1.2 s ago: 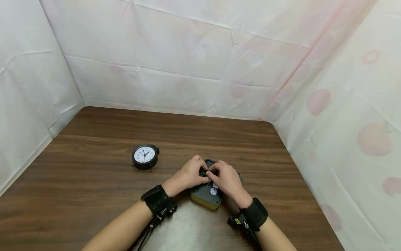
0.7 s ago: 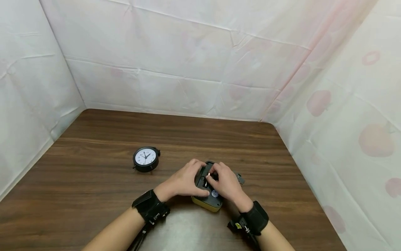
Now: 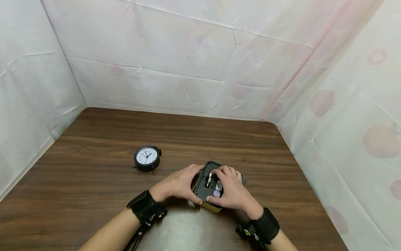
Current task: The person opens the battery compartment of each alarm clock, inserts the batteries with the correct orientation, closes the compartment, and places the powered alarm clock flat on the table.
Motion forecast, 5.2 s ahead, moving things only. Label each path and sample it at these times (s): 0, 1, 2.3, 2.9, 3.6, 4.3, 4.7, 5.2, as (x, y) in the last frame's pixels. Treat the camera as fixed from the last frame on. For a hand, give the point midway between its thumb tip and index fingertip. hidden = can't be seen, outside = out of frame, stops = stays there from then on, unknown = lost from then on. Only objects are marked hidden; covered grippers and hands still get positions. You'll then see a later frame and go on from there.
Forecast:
black battery cover: (244, 180) (244, 180) (244, 180) (244, 180) (244, 180) (235, 174) stops
right hand: (208, 186) (206, 190) (206, 190) (207, 188) (229, 169) (238, 174) (240, 177) (241, 175)

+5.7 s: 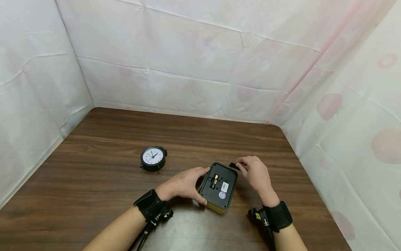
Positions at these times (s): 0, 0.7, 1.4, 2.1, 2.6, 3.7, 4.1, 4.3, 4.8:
black battery cover: (235, 167) (214, 176) (213, 177) stops
right hand: (236, 165) (212, 179) (211, 180) stops

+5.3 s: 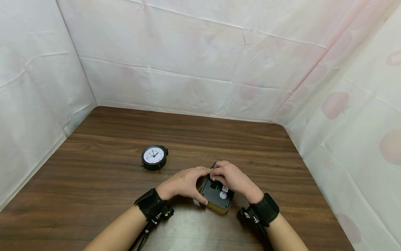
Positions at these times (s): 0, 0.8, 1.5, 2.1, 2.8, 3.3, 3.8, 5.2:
right hand: (210, 180) (210, 179) (211, 184) (212, 183) (213, 182) (214, 181) (220, 176) (218, 178)

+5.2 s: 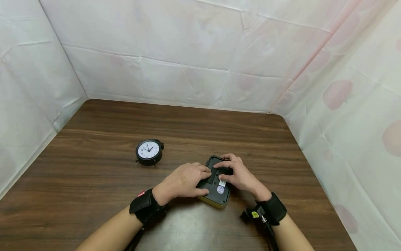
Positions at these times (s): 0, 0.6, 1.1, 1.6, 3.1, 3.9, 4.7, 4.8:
yellow alarm clock with black back: (216, 183) (216, 183) (215, 183) (216, 183) (214, 176) (209, 170) (208, 176) (208, 175)
left hand: (210, 184) (209, 183) (209, 183) (211, 187) (205, 172) (199, 165) (198, 171) (198, 171)

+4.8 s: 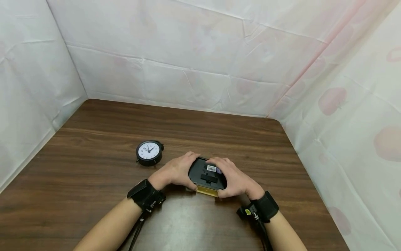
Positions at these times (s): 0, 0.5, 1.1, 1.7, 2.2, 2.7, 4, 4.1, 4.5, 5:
left hand: (198, 172) (204, 173) (204, 181) (204, 180) (204, 180) (204, 179) (207, 166) (206, 167) (206, 169) (206, 170)
right hand: (211, 178) (209, 184) (210, 185) (210, 185) (209, 185) (209, 184) (211, 169) stops

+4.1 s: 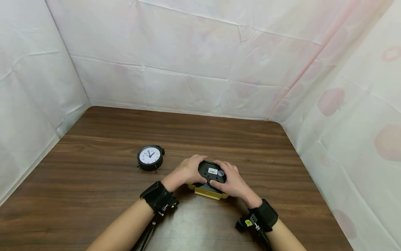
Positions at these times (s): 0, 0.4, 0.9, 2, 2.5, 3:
yellow alarm clock with black back: (210, 180) (210, 179) (210, 179) (213, 179) (213, 179) (213, 170)
left hand: (206, 170) (206, 172) (206, 173) (201, 177) (200, 177) (202, 173)
right hand: (211, 172) (211, 172) (211, 173) (221, 183) (222, 182) (228, 166)

